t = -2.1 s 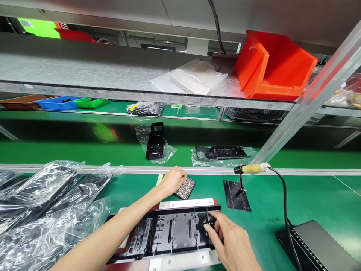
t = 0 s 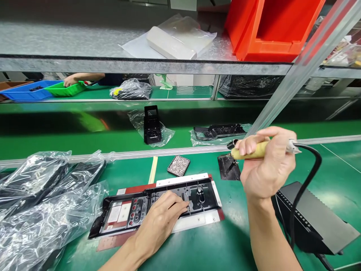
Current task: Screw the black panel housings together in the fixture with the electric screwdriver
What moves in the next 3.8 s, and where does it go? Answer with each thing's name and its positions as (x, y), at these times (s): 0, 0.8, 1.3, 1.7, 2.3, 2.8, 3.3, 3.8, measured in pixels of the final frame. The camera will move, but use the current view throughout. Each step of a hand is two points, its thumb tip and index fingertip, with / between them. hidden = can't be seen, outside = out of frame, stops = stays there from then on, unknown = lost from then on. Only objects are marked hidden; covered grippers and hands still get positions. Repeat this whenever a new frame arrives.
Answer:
yellow-handled corded electric screwdriver: (257, 150) (193, 188) (192, 189) (190, 189) (187, 188) stops
left hand: (182, 209)/(191, 205) (161, 213)/(169, 204) (160, 212)/(167, 204) (161, 197)/(167, 191) (185, 164)/(183, 166) (177, 165)/(181, 167) (187, 187)/(188, 192) (185, 188)/(186, 195)
right hand: (276, 134)/(268, 135) (193, 169)/(195, 188) (188, 174)/(191, 192) (188, 170)/(191, 189) (188, 172)/(189, 189) (188, 172)/(189, 188) (187, 170)/(190, 187) (188, 168)/(189, 185)

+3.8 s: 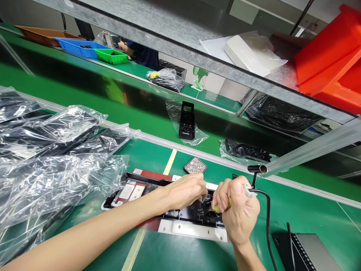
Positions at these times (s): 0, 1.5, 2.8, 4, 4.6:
left hand: (203, 195)/(201, 202) (195, 168)/(192, 167) (176, 208)/(183, 209) (193, 169)/(190, 169) (188, 172)/(189, 176)
right hand: (234, 182)/(230, 199) (231, 185)/(229, 202) (226, 186)/(226, 201) (229, 184)/(227, 197) (225, 184)/(225, 198)

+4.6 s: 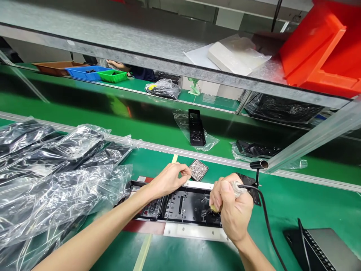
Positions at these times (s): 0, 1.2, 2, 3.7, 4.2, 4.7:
yellow-handled corded electric screwdriver: (226, 197) (226, 198) (225, 199) hidden (233, 195) (237, 201)
left hand: (189, 175)/(190, 178) (179, 201)/(187, 199) (183, 193)/(191, 191) unknown
right hand: (220, 182)/(221, 196) (219, 183)/(221, 197) (233, 184)/(223, 190) unknown

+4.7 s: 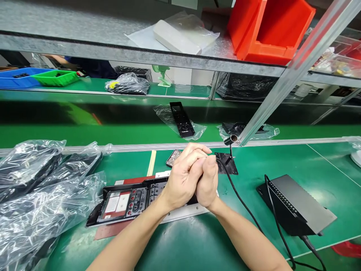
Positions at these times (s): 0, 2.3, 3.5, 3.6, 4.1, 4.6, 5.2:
yellow-handled corded electric screwdriver: (200, 172) (192, 172) stops
left hand: (205, 159)/(211, 169) (201, 167)/(206, 168) (198, 163)/(204, 169) stops
right hand: (207, 155)/(195, 173) (190, 165)/(192, 176) (194, 161)/(196, 180) (195, 161)/(197, 180) (194, 158)/(198, 178) stops

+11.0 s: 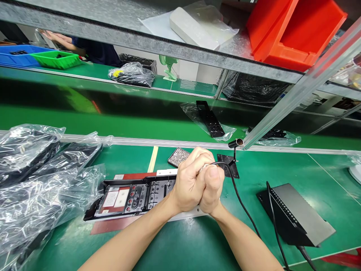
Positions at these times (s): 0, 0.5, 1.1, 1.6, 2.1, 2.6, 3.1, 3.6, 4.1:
yellow-handled corded electric screwdriver: (205, 177) (206, 177) (199, 180) (193, 181) (192, 181) (191, 182) stops
left hand: (213, 168)/(216, 173) (211, 168)/(216, 173) (184, 164)/(191, 141) (155, 183)/(157, 170) stops
right hand: (209, 166)/(204, 184) (209, 165)/(204, 185) (209, 162)/(198, 180) (207, 157)/(199, 180) (206, 158)/(199, 181) (203, 160)/(197, 183) (205, 161)/(198, 184) (203, 162)/(197, 184) (202, 164)/(196, 185)

